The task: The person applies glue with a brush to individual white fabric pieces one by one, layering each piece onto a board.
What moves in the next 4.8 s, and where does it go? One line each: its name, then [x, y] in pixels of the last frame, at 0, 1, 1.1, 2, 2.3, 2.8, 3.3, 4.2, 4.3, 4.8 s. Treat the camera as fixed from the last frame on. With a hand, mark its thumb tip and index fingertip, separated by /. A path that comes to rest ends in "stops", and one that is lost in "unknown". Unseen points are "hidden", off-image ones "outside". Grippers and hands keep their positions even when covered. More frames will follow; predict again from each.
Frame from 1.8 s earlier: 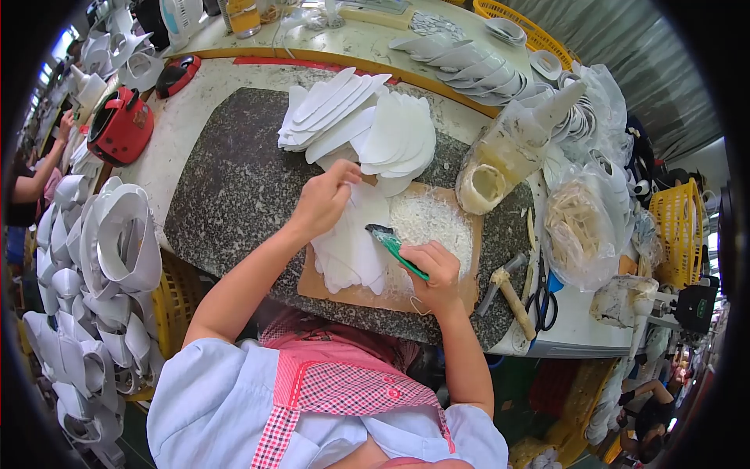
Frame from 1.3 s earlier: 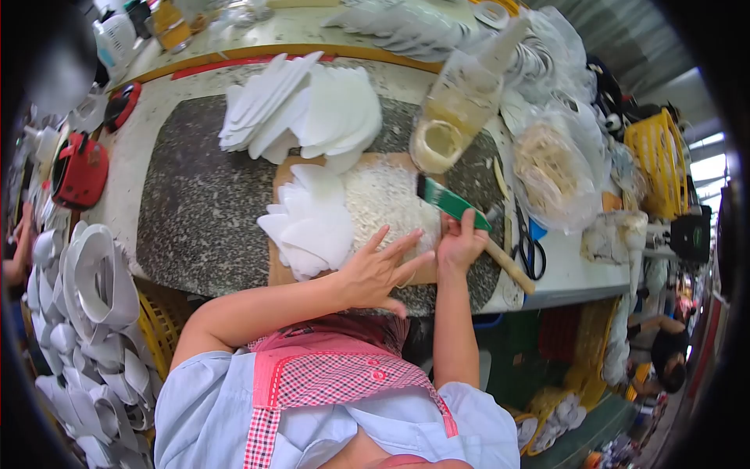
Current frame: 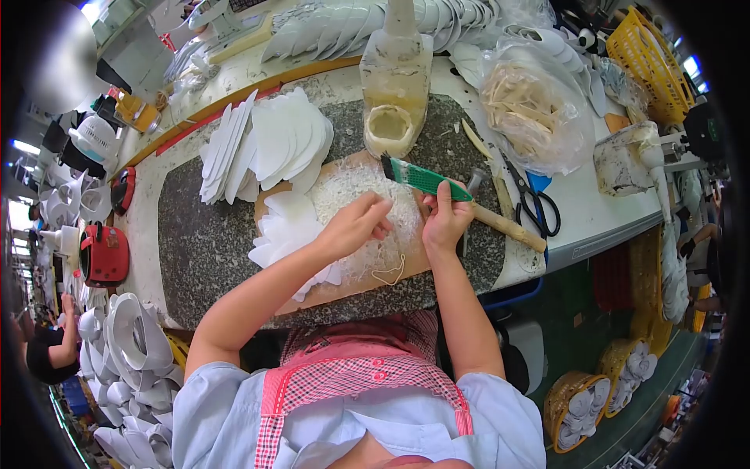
green-handled glue brush: [424, 179] [413, 187] [412, 190] [386, 120] [395, 138] [317, 205] [302, 210] [366, 233] [391, 202] [343, 257]
white fabric piece: hidden [300, 236] [300, 236] [281, 208] [283, 208] [295, 239] [242, 111] [242, 141] [242, 141] hidden
white fabric piece: hidden hidden hidden hidden hidden hidden [281, 246] [281, 222] [283, 198] [298, 230]
left hand: [389, 210]/[386, 205] [259, 213]/[259, 196] [263, 212]/[264, 195] [258, 205]/[253, 199] [262, 244]/[259, 231] [300, 281]/[296, 274] [233, 150]/[230, 144] [268, 219]/[263, 212] [273, 255]/[271, 246] [294, 258]/[292, 251]
right hand: [443, 183]/[438, 182] [434, 190]/[429, 189] [432, 192]/[426, 191] [392, 114]/[391, 105] [408, 136]/[401, 129] [322, 203]/[317, 199] [308, 208]/[305, 203] [375, 230]/[376, 224] [403, 197]/[402, 194] [351, 250]/[348, 247]

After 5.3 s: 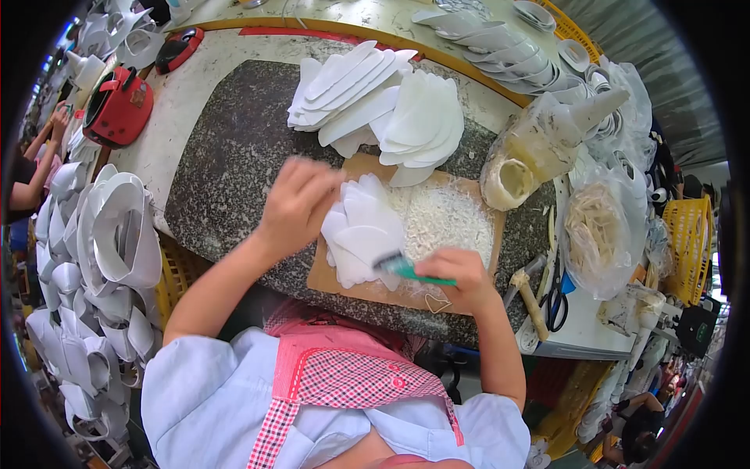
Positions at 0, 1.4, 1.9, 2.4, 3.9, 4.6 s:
green-handled glue brush: [411, 271] [414, 239] [491, 237] [540, 238] [503, 253] [516, 246]
white fabric piece: [373, 225] [432, 89] [417, 111] stops
white fabric piece: hidden hidden [379, 228] [379, 228] [400, 225] [402, 226]
left hand: [333, 199]/[341, 177] [378, 123]/[389, 118] [359, 202]/[362, 185] [361, 203]/[365, 187] [378, 185]/[375, 173] [432, 356]/[471, 307]
right hand: [424, 280]/[419, 271] [423, 237]/[423, 237] [500, 240]/[500, 240] [553, 234]/[550, 236] [516, 260]/[514, 254] [529, 268]/[520, 260]

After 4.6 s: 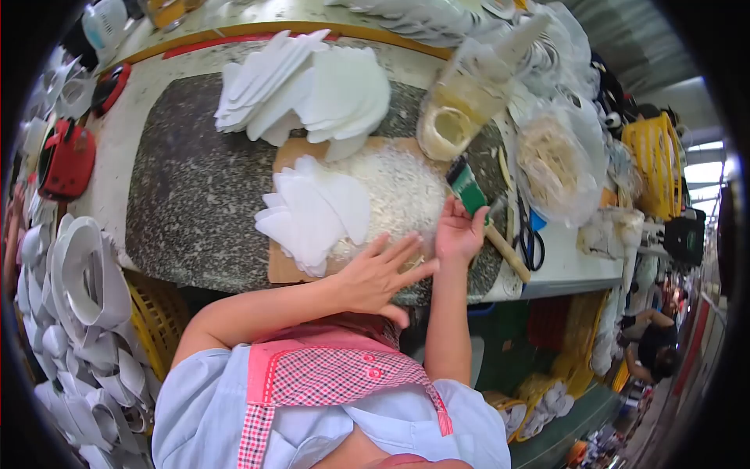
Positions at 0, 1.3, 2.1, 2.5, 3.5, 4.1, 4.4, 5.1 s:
green-handled glue brush: [469, 191] [447, 214] [400, 175] [404, 201] [412, 213] [426, 203] [487, 131] [363, 222]
white fabric piece: [347, 204] [347, 204] [367, 193] [365, 182] [377, 177] [373, 188] [375, 157] [326, 198]
left hand: [411, 320]/[436, 261] [323, 204]/[316, 181] [323, 175]/[320, 162] [320, 182]/[322, 174] [356, 162]/[355, 146] [348, 161]/[349, 157] [322, 191]/[327, 176] [310, 253]/[311, 245]
right hand: [488, 210]/[477, 204] [475, 217]/[468, 213] [413, 179]/[410, 174] [414, 202]/[414, 195] [420, 218]/[418, 210] [436, 193]/[438, 186] [496, 133]/[497, 129] [370, 215]/[369, 217]

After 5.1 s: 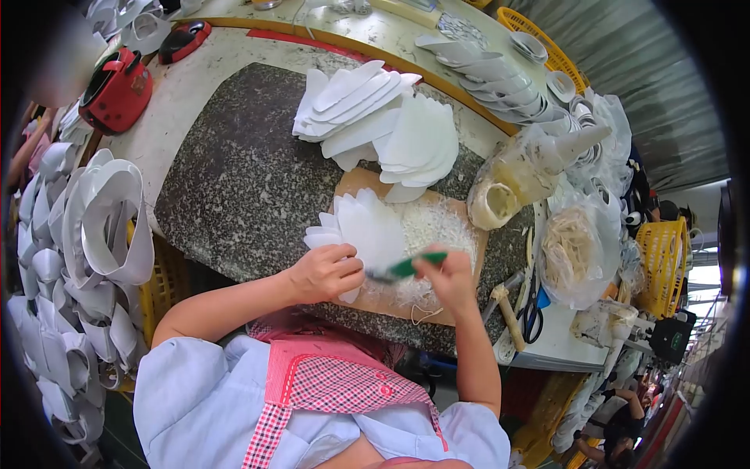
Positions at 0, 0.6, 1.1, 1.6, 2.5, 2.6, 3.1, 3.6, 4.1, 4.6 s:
green-handled glue brush: [408, 267] [424, 295] [402, 218] [400, 278] [416, 257] [428, 227] [509, 214] [464, 246] [403, 286] [406, 292]
white fabric piece: [377, 234] [395, 219] [423, 102] [409, 121] [409, 121] [409, 121] hidden hidden hidden hidden
white fabric piece: hidden hidden [369, 239] [369, 239] [376, 239] [374, 238] [466, 125] [406, 119] stops
white fabric piece: hidden hidden hidden hidden hidden hidden [387, 246] [387, 246] [387, 246] [408, 263]
left hand: [351, 281]/[355, 274] [378, 256]/[378, 250] [388, 134]/[399, 123] [365, 205]/[384, 192] [346, 287]/[356, 278] [345, 288]/[355, 279] [429, 148]/[446, 140] [353, 277]/[363, 260] [386, 219]/[404, 212] [408, 222]/[401, 221]
right hand: [415, 264]/[414, 264] [430, 292]/[429, 291] [408, 216]/[411, 214] [407, 287]/[409, 278] [434, 251]/[434, 250] [429, 236]/[428, 233] [521, 219]/[521, 218] [478, 243]/[476, 241] [409, 288]/[413, 285] [413, 294]/[416, 291]

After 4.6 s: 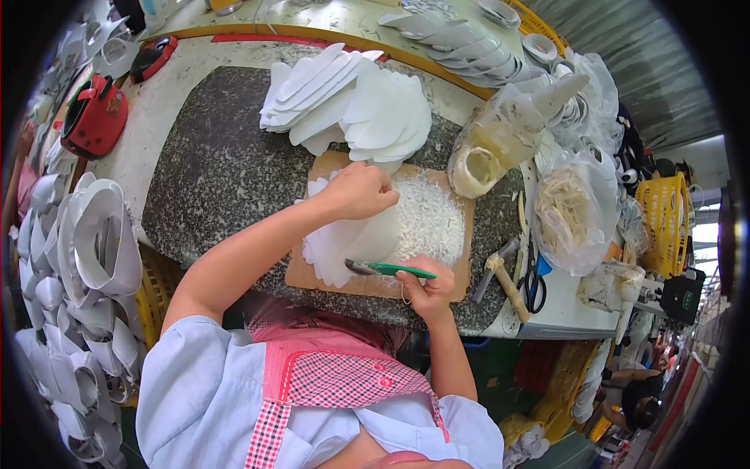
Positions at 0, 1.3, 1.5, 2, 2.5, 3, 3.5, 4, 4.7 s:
green-handled glue brush: [389, 270] [404, 216] [394, 186] [373, 262] [405, 202] [527, 188] [391, 203] [384, 271] [418, 253]
white fabric piece: [374, 236] [370, 101] [369, 98] [369, 98] [369, 98] hidden hidden hidden hidden
white fabric piece: hidden [352, 216] [352, 216] [352, 216] [362, 220] [416, 101] [370, 102] stops
left hand: [384, 198]/[378, 198] [336, 148]/[351, 134] [334, 192]/[349, 184] [357, 185]/[355, 181] [334, 267]/[340, 260] [383, 118]/[390, 108] [329, 262]/[342, 253] [343, 199]/[346, 192] [348, 196]/[346, 189]
right hand: [396, 271]/[399, 268] [410, 214]/[412, 212] [398, 191]/[402, 186] [382, 270]/[384, 260] [413, 209]/[414, 202] [527, 194]/[527, 193] [399, 203]/[402, 201] [397, 271]/[400, 266] [423, 253]/[424, 251]

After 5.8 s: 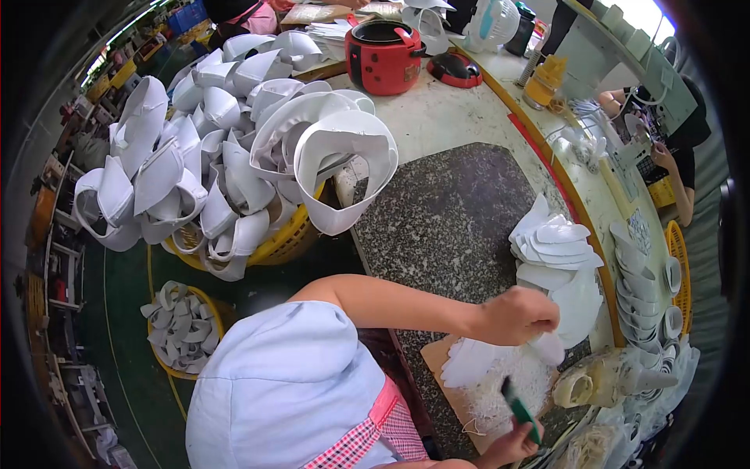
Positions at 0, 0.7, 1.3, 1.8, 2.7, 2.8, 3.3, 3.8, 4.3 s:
green-handled glue brush: [520, 410] [507, 405] [564, 438] [540, 403] [494, 406] [527, 418] [535, 380] [506, 388] [524, 423]
white fabric piece: [545, 346] [502, 352] [580, 304] [580, 304] [580, 304] [580, 304] [580, 304] hidden hidden
white fabric piece: hidden hidden hidden [492, 358] [503, 368] [539, 354] [499, 354] [531, 346] [576, 305]
left hand: [533, 338]/[540, 331] [470, 359]/[477, 358] [524, 320]/[537, 319] [489, 353]/[500, 351] [532, 350]/[533, 346] [520, 353]/[524, 351] [469, 376]/[474, 373] [537, 335]/[539, 333] [506, 339]/[520, 335]
right hand: [529, 418]/[529, 416] [510, 412]/[513, 410] [567, 444]/[571, 443] [545, 410]/[548, 408] [502, 412]/[506, 410] [528, 421]/[531, 420] [535, 383]/[537, 380] [510, 391]/[513, 389] [521, 419]/[524, 414]

